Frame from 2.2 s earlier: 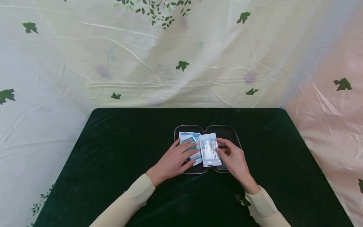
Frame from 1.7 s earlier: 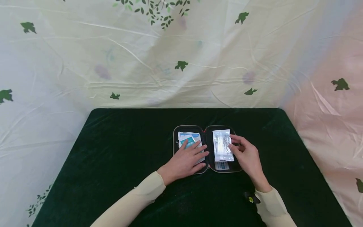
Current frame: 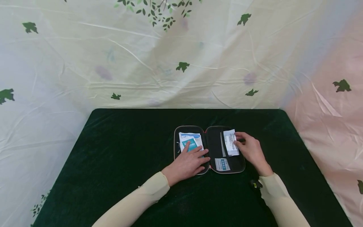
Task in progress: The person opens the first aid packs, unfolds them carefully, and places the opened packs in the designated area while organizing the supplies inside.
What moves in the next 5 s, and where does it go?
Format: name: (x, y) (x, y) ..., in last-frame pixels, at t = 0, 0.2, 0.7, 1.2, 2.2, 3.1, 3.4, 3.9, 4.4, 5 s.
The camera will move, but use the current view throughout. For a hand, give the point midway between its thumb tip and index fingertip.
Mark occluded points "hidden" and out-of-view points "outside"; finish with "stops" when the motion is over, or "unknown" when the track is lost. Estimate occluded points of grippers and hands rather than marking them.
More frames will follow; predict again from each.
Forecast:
silvery white sachet: (230, 143) (229, 144) (228, 145) (224, 145) (221, 146) (215, 145) stops
right hand: (236, 137) (235, 137) (232, 139) (228, 140) (226, 139) (225, 135) (226, 134) (219, 138) (206, 144) (200, 146)

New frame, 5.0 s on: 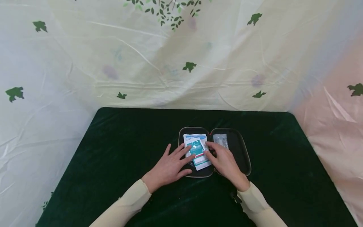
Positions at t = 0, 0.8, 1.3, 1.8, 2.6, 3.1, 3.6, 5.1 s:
teal and white sachet: (199, 154) (199, 156) (222, 148) (238, 142) (241, 143) (239, 144) (236, 146) (230, 146)
right hand: (205, 148) (205, 146) (227, 142) (244, 137) (247, 138) (244, 140) (241, 141) (234, 142)

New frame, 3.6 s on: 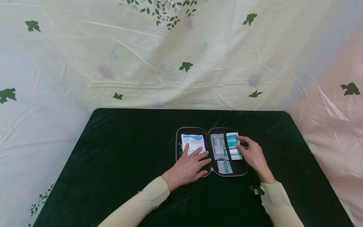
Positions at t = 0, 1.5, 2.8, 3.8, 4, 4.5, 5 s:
teal and white sachet: (233, 146) (226, 146) (223, 146) (219, 146) stops
right hand: (237, 140) (231, 141) (229, 140) (228, 138) stops

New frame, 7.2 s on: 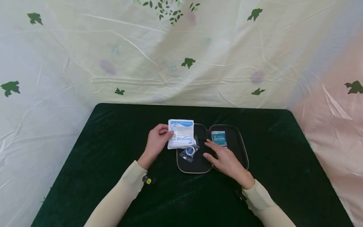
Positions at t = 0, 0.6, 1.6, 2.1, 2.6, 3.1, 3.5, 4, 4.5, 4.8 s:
white and blue surgical packet: (181, 134) (163, 141) stops
blue tape roll in clear wrapper: (190, 151) (190, 151) (190, 151) (189, 152) (198, 146) (206, 143) (204, 143) (201, 144) (200, 147) (201, 148)
left hand: (172, 129) (156, 134) (181, 150) (185, 156) (189, 155) (196, 159) (197, 160) (196, 155) stops
right hand: (205, 148) (205, 149) (194, 145) (192, 148) (200, 141) (208, 138) (206, 137) (204, 138) (202, 143) (203, 145)

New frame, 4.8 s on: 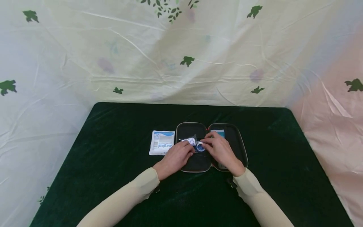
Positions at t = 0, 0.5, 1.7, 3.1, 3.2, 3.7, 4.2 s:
blue tape roll in clear wrapper: (200, 147) (200, 151) (200, 157) (200, 161) stops
left hand: (195, 154) (195, 155) (199, 162) (190, 140) (191, 141) (191, 139) (188, 140)
right hand: (203, 144) (202, 149) (202, 163) (201, 142) (200, 141) (199, 139) (193, 134)

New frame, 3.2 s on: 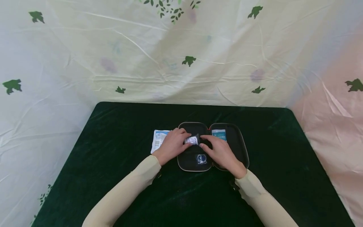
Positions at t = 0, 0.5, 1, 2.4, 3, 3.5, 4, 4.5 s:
wrapped white bandage roll: (192, 141) (191, 139) (190, 140) (192, 139) (190, 143) (189, 146) (188, 153) (188, 154)
left hand: (192, 140) (192, 138) (189, 139) (185, 153) (185, 151) stops
right hand: (201, 140) (200, 138) (194, 134) (197, 132) (194, 136) (191, 141) (189, 147) (191, 150)

